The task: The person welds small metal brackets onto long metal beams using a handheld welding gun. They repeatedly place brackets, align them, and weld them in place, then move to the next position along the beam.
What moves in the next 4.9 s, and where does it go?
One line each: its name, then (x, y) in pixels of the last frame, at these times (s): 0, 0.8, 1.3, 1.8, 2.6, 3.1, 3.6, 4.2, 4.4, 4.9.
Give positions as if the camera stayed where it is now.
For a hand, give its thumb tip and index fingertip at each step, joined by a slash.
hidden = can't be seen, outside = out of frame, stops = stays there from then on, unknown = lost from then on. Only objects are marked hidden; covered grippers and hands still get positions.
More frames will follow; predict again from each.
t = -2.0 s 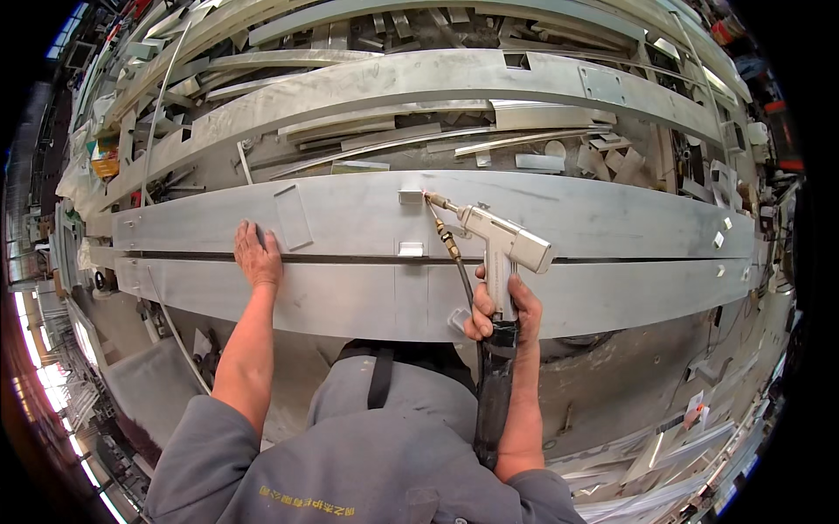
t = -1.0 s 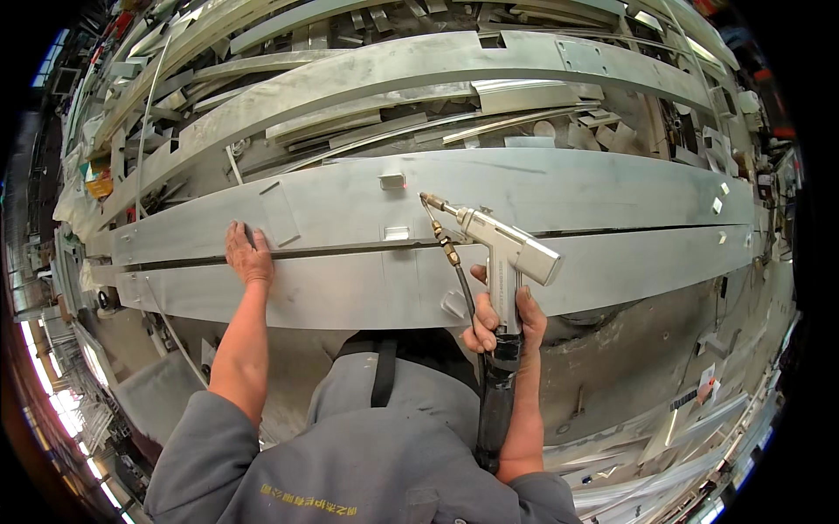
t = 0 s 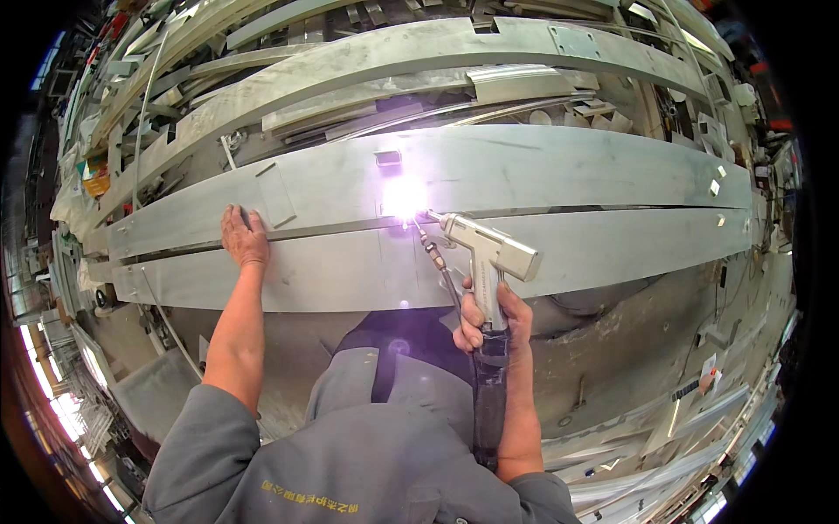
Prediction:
handheld welding gun: (486, 252) (483, 257) (532, 274) (655, 251) (360, 264) (386, 251) (388, 251) (381, 251) (378, 250) (370, 249)
left hand: (253, 214)/(237, 206) (251, 212)/(235, 205) (253, 211)/(238, 204) (452, 450)/(478, 425) (224, 351)/(217, 335) (239, 330)/(229, 315) (240, 331)/(229, 317) (237, 333)/(227, 319) (235, 335)/(224, 321) (230, 339)/(217, 323)
right hand: (506, 279)/(464, 281) (502, 288)/(463, 287) (557, 327)/(498, 296) (590, 397)/(603, 264) (329, 258)/(334, 255) (357, 247)/(358, 240) (356, 247)/(358, 246) (348, 246)/(351, 245) (347, 247)/(348, 246) (338, 250)/(340, 248)

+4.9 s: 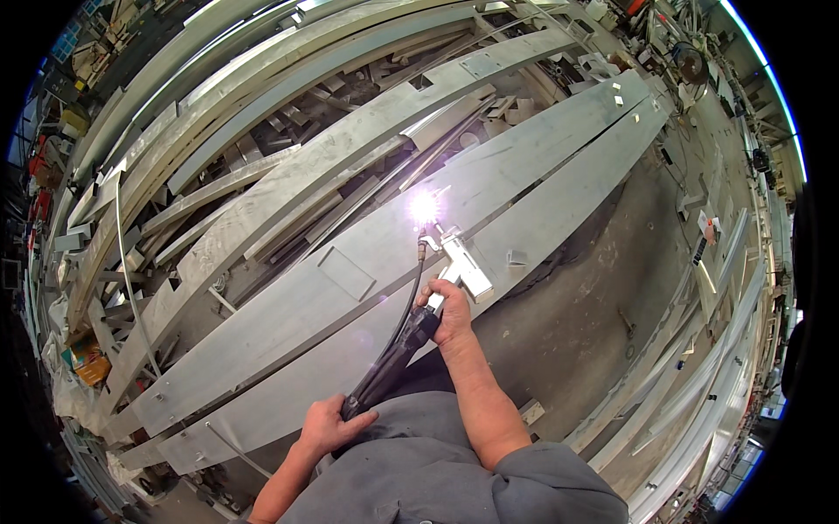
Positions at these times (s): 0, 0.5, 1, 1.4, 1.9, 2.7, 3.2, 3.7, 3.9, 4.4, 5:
handheld welding gun: (459, 263) (421, 218) (390, 213) (391, 211) (391, 211) (390, 210) (389, 214) (386, 217) (385, 219) (391, 231) (557, 177)
left hand: (374, 417)/(344, 417) (324, 425)/(293, 367) (295, 366)/(287, 331) (298, 361)/(290, 329) (297, 361)/(291, 329) (300, 362)/(294, 329) (298, 365)/(292, 332) (295, 369)/(289, 336) (294, 372)/(288, 338) (297, 392)/(289, 362) (496, 376)/(484, 349)
right hand: (433, 281)/(431, 281) (383, 243)/(396, 227) (352, 239)/(379, 233) (353, 237)/(375, 230) (352, 237)/(372, 239) (354, 235)/(370, 241) (352, 239)/(367, 241) (348, 244)/(365, 245) (349, 244)/(364, 248) (346, 262)/(367, 249) (514, 236)/(527, 207)

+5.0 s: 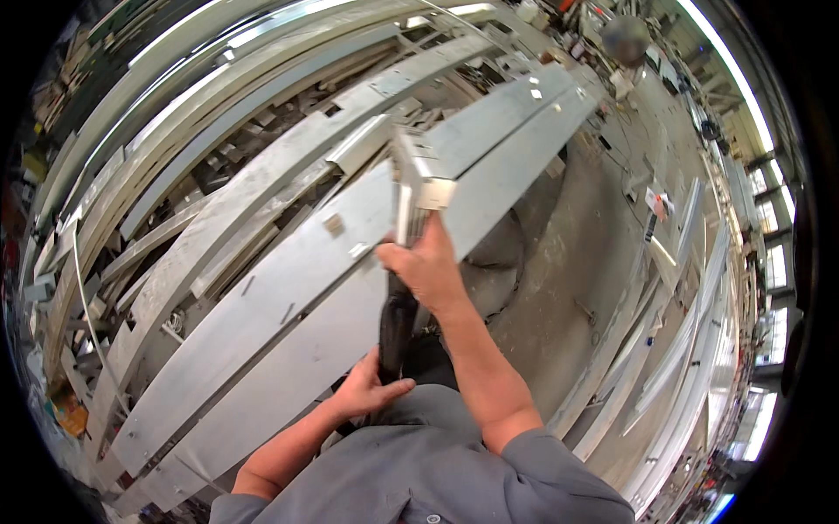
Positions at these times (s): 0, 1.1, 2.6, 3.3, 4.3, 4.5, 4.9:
handheld welding gun: (417, 181) (474, 129) stops
flat rectangular metal template: (267, 299) (267, 299) (379, 284) (381, 288) stops
small metal angle bracket: (425, 264) (425, 264) (450, 229) (443, 200) (413, 250) (405, 255) (364, 265)
small metal angle bracket: (424, 270) (424, 270) (446, 235) stops
left hand: (409, 383)/(397, 359) (305, 336)/(285, 337) (395, 308)/(363, 274) (396, 316)/(369, 280) (397, 315)/(370, 282) stops
right hand: (387, 246)/(404, 215) (480, 166)/(476, 154) (451, 239)/(443, 223) (451, 210)/(458, 200) (418, 261)/(416, 252) (411, 261)/(409, 254) (375, 267)/(370, 263)

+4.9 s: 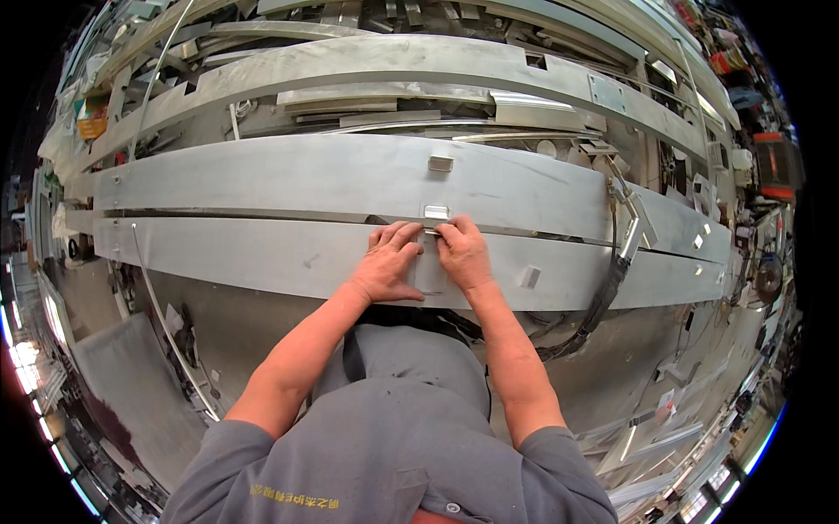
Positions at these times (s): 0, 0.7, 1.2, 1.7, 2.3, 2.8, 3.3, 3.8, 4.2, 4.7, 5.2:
handheld welding gun: (638, 219) (638, 219) (638, 219) (638, 219) (638, 219) (638, 219) (638, 219) (637, 224) (644, 302) (544, 326) (505, 315)
left hand: (417, 295)/(420, 251) (418, 296)/(420, 252) (424, 257)/(418, 234) (420, 239)/(419, 229) (420, 240)/(419, 232) (420, 239)/(418, 231) (418, 241)/(421, 229) (417, 240)/(413, 237) stops
right hand: (441, 238)/(440, 231) (441, 239)/(442, 231) (441, 238)/(444, 232) (443, 239)/(444, 228) (450, 244)/(454, 229) (443, 236)/(445, 230) (491, 244)/(500, 230) (609, 249)/(615, 259) (634, 327)/(611, 308) (531, 351)/(517, 338) (493, 340)/(478, 346)

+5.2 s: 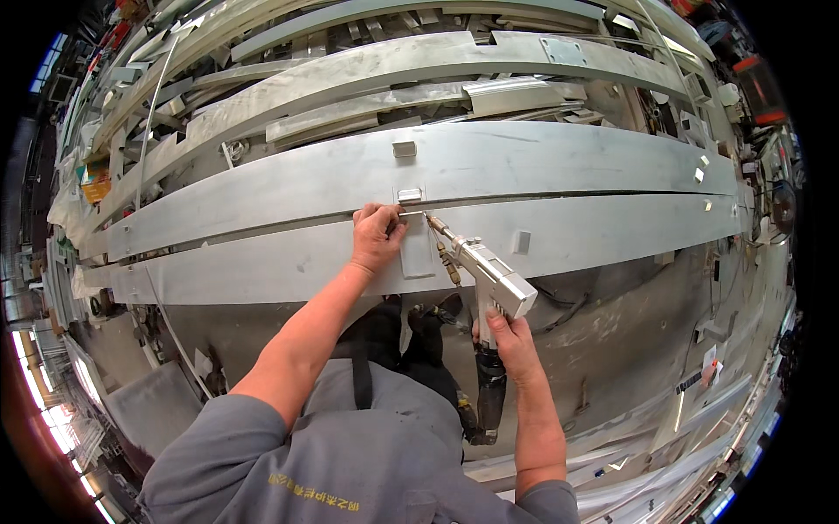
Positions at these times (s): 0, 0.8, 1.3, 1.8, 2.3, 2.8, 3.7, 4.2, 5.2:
handheld welding gun: (492, 276) (485, 276) (485, 276) (492, 294) (463, 328) (355, 304) (353, 289) (357, 292) (541, 370)
left hand: (403, 226)/(394, 222) (406, 226)/(404, 214) (409, 225)/(407, 211) (405, 225)/(402, 215) (397, 237)/(386, 217) (301, 237)/(289, 225) (304, 238)/(292, 226) (304, 238)/(293, 226) (417, 249)/(404, 206)
right hand: (490, 310)/(479, 321) (484, 306)/(474, 320) (483, 304)/(473, 322) (488, 326)/(478, 324) (461, 368)/(462, 345) (357, 339)/(385, 315) (354, 321)/(385, 309) (360, 325)/(388, 310) (512, 381)/(510, 384)

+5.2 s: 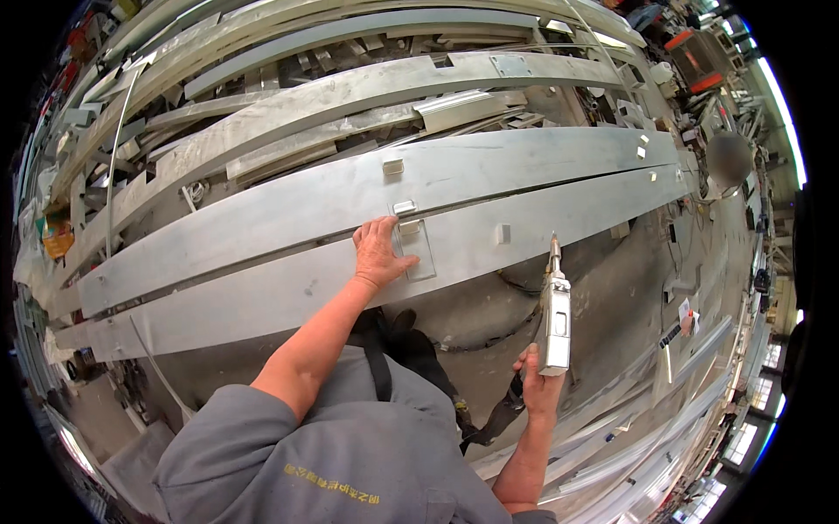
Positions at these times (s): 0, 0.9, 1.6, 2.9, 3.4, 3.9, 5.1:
handheld welding gun: (556, 322) (538, 146) (551, 147) stops
small metal angle bracket: (502, 233) (502, 233) (502, 233) (502, 233) (502, 233) (502, 233) (483, 246)
left hand: (412, 256)/(396, 218) (404, 264)/(392, 260) (411, 258)/(400, 257) (407, 242)/(399, 227) (403, 245)/(395, 228) stops
right hand: (530, 344)/(527, 350) (535, 163)/(533, 171) (451, 235)/(447, 218) (432, 237)/(426, 223) (429, 240)/(424, 223) (426, 235)/(424, 220) (484, 255)/(488, 238)

